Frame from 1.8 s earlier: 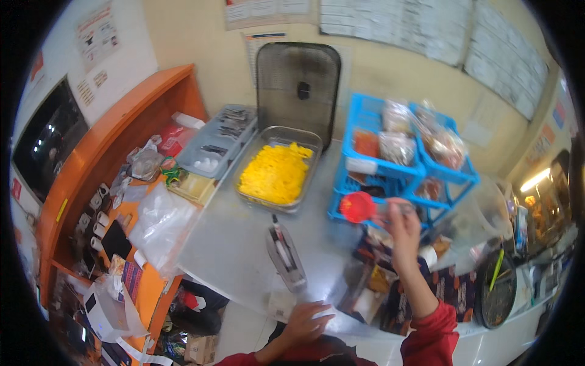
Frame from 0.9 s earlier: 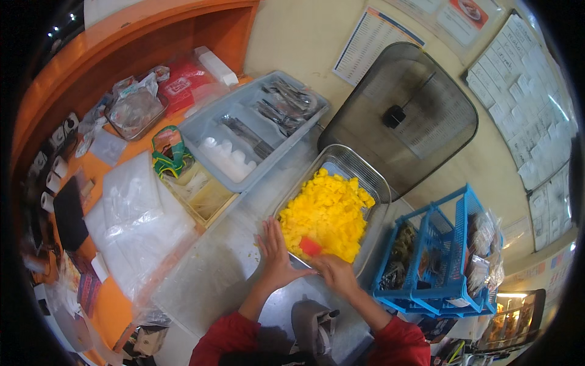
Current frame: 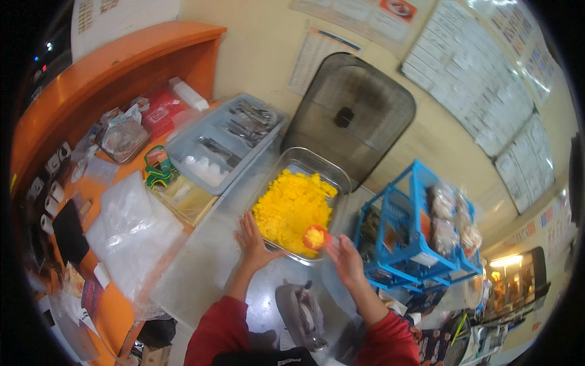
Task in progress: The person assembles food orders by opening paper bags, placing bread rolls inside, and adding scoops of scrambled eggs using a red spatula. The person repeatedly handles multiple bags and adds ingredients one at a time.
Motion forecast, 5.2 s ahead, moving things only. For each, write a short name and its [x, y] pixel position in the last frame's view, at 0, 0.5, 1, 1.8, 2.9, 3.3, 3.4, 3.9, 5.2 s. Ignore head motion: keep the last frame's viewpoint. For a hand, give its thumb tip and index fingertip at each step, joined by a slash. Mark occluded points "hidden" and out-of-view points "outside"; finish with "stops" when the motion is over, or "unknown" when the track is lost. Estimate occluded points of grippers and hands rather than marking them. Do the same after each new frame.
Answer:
red plastic scoop: [316, 238] [376, 285] [405, 310] [355, 313] [287, 226] stops
navy and orange takeaway box: [369, 347] [369, 347] [369, 347] [369, 347] [367, 348] [361, 349] [356, 350] [353, 365] outside
left hand: [287, 252]/[248, 213] [273, 284]/[237, 260] [377, 331]/[388, 311] [372, 330]/[374, 330] [371, 349]/[364, 329] outside/[341, 346] outside/[336, 353] [350, 334]/[349, 347] [357, 345]/[344, 345]
right hand: [346, 239]/[339, 236] [424, 298]/[417, 294] [448, 324]/[443, 320] [394, 323]/[390, 317] [382, 295]/[393, 261] outside/[363, 365] outside/[354, 364] outside outside

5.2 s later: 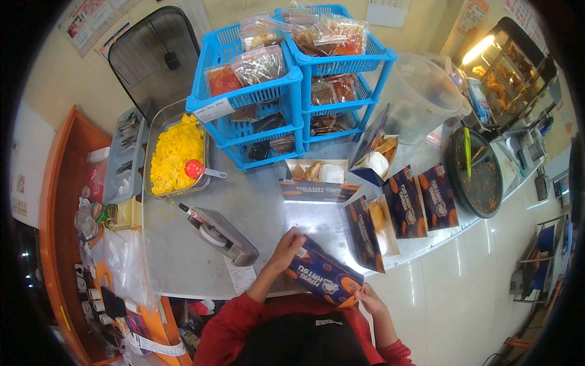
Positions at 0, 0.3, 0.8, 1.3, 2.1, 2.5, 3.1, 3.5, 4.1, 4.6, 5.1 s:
navy and orange takeaway box: [324, 273] [324, 275] [315, 289] [279, 278] [282, 277] [295, 287] [292, 285] [192, 276] [185, 265] stops
navy and orange takeaway box: [372, 232] [372, 232] [372, 232] [372, 232] [372, 232] [372, 232] [372, 232] [372, 232] [338, 253] [326, 276] [333, 264]
left hand: [306, 238]/[302, 242] [316, 237]/[303, 233] [321, 295]/[315, 270] [286, 277]/[265, 259] [287, 272]/[272, 262] [300, 283]/[281, 280] [288, 302]/[264, 282] [171, 278]/[183, 270] [280, 247]/[285, 231] [281, 283]/[284, 274] [315, 268]/[295, 250]
right hand: [351, 294]/[347, 280] [355, 279]/[348, 283] [337, 281]/[335, 274] [238, 250]/[245, 248] [259, 250]/[249, 243] [258, 248]/[260, 240] [299, 278]/[289, 277] [342, 263]/[352, 246] [336, 297]/[342, 270] [361, 319]/[344, 286] [361, 295]/[351, 273]

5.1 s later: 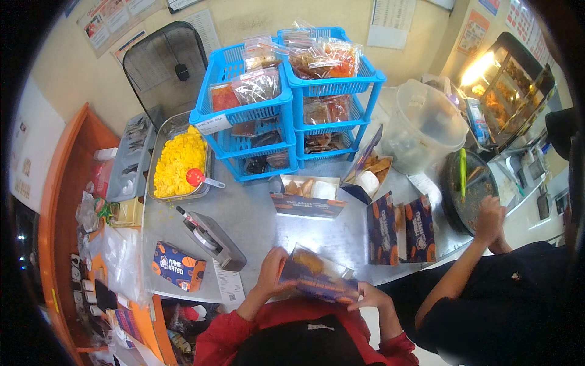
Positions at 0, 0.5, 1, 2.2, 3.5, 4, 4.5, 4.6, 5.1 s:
navy and orange takeaway box: [319, 277] [319, 275] [319, 280] [268, 278] [287, 289] [189, 279] [171, 268] stops
navy and orange takeaway box: [309, 197] [309, 197] [309, 197] [309, 197] [309, 197] [309, 197] [305, 221] [303, 239] [301, 282]
left hand: [299, 279]/[283, 260] [301, 242]/[292, 249] [335, 281]/[324, 263] [274, 281]/[254, 270] [287, 299]/[267, 284] [166, 287]/[180, 281] [175, 274]/[162, 267] [215, 278]/[209, 261] [263, 268]/[288, 288]
right hand: [346, 309]/[338, 288] [347, 272]/[354, 267] [348, 266]/[349, 263] [271, 277]/[283, 275] [279, 276]/[280, 274] [309, 248]/[311, 239] [324, 253]/[322, 248] [324, 274]/[321, 268] [327, 321]/[316, 309]

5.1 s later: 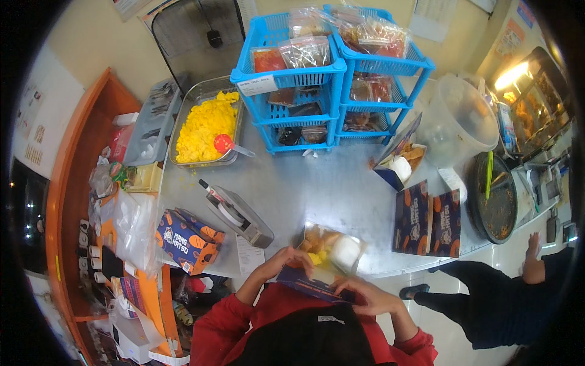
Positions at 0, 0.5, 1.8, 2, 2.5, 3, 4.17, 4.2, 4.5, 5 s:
red plastic scoop: [224, 144] [224, 144] [226, 150] [222, 146] [310, 218] [322, 248] [208, 111] stops
navy and orange takeaway box: [324, 263] [325, 269] hidden hidden [310, 264] [310, 266] [332, 260] stops
left hand: [289, 245]/[310, 268] [302, 293]/[300, 285] [303, 250]/[305, 239] [306, 250]/[308, 239] [303, 282]/[298, 273] [290, 284]/[282, 273] [308, 241]/[299, 233] [309, 234]/[302, 230] [311, 227]/[306, 224] [315, 218]/[304, 214]
right hand: [347, 307]/[338, 293] [350, 291]/[355, 274] [225, 147]/[232, 147] [219, 139]/[226, 145] [321, 216]/[321, 221] [345, 254]/[333, 247] [352, 292]/[357, 276] [352, 286]/[358, 271] [350, 290]/[346, 258] [364, 255]/[381, 245]

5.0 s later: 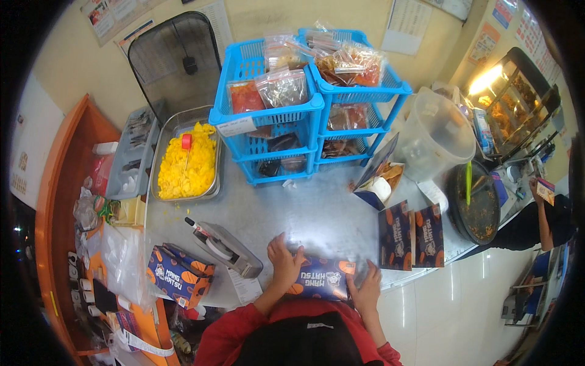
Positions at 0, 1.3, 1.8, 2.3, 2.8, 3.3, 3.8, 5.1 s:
navy and orange takeaway box: [320, 278] [275, 289] [283, 290] [294, 298] [274, 283] [271, 301] [173, 273] [163, 269]
navy and orange takeaway box: [396, 237] [396, 237] [396, 237] [396, 237] [396, 237] [396, 237] [396, 237] [354, 264]
left hand: [301, 245]/[289, 241] [290, 287]/[265, 274] [293, 294]/[270, 276] [304, 302]/[278, 287] [288, 288]/[261, 270] [258, 319]/[241, 294] [168, 276]/[169, 272] [317, 279]/[314, 273]
right hand: [352, 275]/[368, 263] [279, 283]/[296, 282] [265, 261]/[257, 254] [261, 260]/[268, 258] [263, 253]/[268, 244] [280, 288]/[276, 291] [182, 271]/[184, 256] [329, 311]/[328, 279]

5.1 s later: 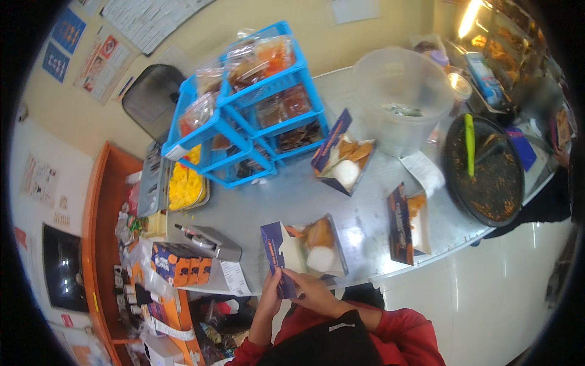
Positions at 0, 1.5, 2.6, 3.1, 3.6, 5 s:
red plastic scoop: hidden [180, 165] [171, 204] [174, 203] [174, 202] [182, 223]
navy and orange takeaway box: [303, 255] hidden hidden hidden hidden [216, 253]
left hand: [279, 269]/[285, 264] [151, 269]/[144, 262] [187, 214]/[172, 199] unknown
right hand: [289, 301]/[284, 269] [194, 171]/[200, 166] [192, 203]/[190, 202] [188, 202]/[193, 200] [192, 204]/[191, 202] [223, 227]/[229, 237]

